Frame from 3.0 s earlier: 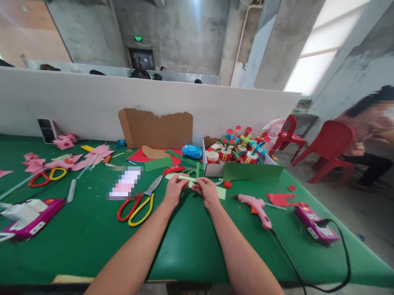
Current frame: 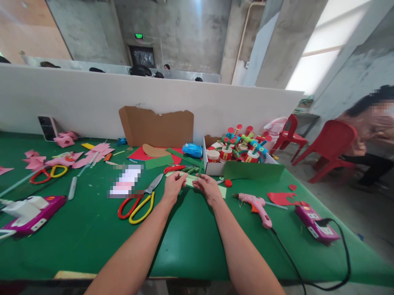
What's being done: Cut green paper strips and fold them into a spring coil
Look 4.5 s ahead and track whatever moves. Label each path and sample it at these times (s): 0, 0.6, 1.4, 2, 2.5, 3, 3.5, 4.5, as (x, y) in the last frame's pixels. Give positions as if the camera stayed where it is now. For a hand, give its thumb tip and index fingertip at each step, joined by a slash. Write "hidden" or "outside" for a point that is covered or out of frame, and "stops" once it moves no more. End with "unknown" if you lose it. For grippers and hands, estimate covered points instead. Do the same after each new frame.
left hand: (189, 173)/(187, 176) (189, 174)/(187, 177) (196, 178)/(194, 179) stops

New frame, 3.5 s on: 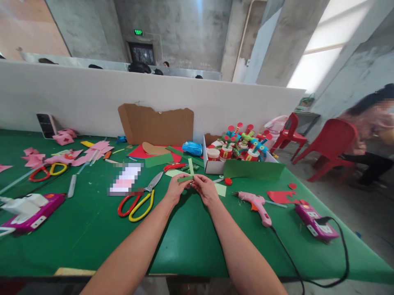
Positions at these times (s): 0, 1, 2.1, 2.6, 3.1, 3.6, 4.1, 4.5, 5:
left hand: (195, 179)/(192, 177) (196, 177)/(192, 179) (193, 175)/(188, 178) (183, 169)/(183, 169) (191, 177)/(191, 176) (191, 176)/(191, 176) (191, 176)/(191, 177) (193, 178)/(196, 178) (192, 176)/(196, 176)

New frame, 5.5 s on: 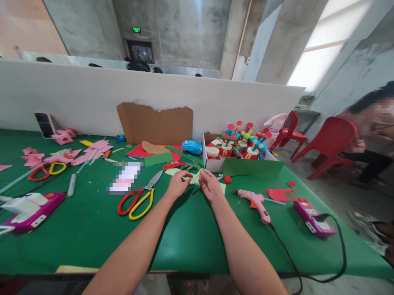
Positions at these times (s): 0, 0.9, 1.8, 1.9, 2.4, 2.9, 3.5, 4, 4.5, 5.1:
right hand: (199, 170)/(202, 170) (192, 174)/(196, 173) (192, 174)/(196, 173) (192, 174)/(195, 174) (193, 171)/(195, 175) (194, 170)/(194, 175) (191, 175)/(193, 174) (195, 168)/(194, 175) (192, 172)/(192, 175) (190, 172)/(191, 174)

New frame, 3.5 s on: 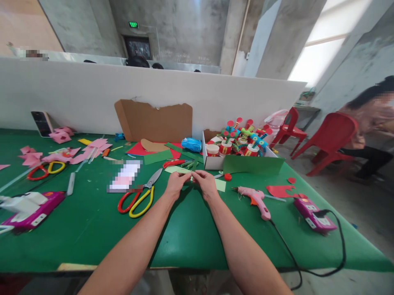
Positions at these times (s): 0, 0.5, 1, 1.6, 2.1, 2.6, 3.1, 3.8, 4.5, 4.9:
light and dark green folded paper strip coil: (191, 175) (192, 175) (191, 174) (190, 174) (189, 172) (186, 168) (188, 171) (193, 170) (187, 173) (188, 173)
left hand: (194, 173)/(192, 173) (194, 172)/(193, 173) (194, 172)/(192, 176) (192, 171)/(191, 175) (191, 170)/(189, 172) (187, 168)/(187, 170) (189, 169)/(189, 172) (174, 161)/(174, 160) (187, 169)/(188, 167) (188, 170)/(189, 169)
right hand: (191, 172)/(193, 172) (195, 166)/(194, 172) (192, 169)/(192, 172) (190, 170)/(191, 171) (186, 170)/(192, 170) (185, 169)/(187, 166) (187, 169)/(190, 167) (191, 168)/(195, 168) (186, 173)/(189, 172) (188, 172)/(189, 172)

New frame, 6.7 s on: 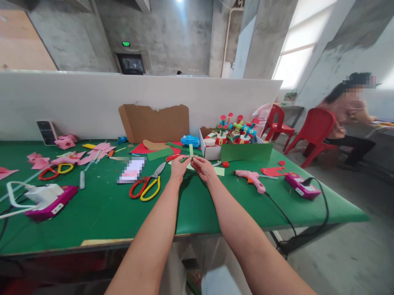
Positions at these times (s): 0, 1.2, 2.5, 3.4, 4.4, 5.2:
light and dark green folded paper strip coil: (191, 157) (190, 156) (192, 155) (193, 157) (202, 156) (193, 157)
right hand: (191, 157)/(193, 157) (198, 156)/(198, 155) (190, 158)/(190, 158) (191, 158)/(193, 158) (200, 154)/(203, 156) (193, 155)/(194, 158)

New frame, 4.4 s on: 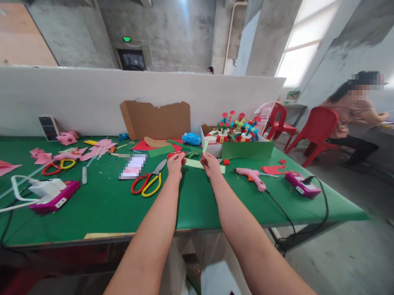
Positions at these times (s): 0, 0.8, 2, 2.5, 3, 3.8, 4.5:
light and dark green folded paper strip coil: (203, 153) (193, 154) stops
left hand: (186, 150)/(185, 154) (194, 152)/(190, 157) (194, 153)/(190, 158) (195, 154)/(190, 159) (196, 154)/(191, 158) (197, 156)/(193, 159) (192, 151)/(192, 157)
right hand: (201, 152)/(204, 153) (194, 153)/(195, 155) (194, 153)/(196, 155) (193, 153)/(195, 156) (194, 153)/(196, 157) (207, 147)/(206, 151) (194, 154)/(198, 158)

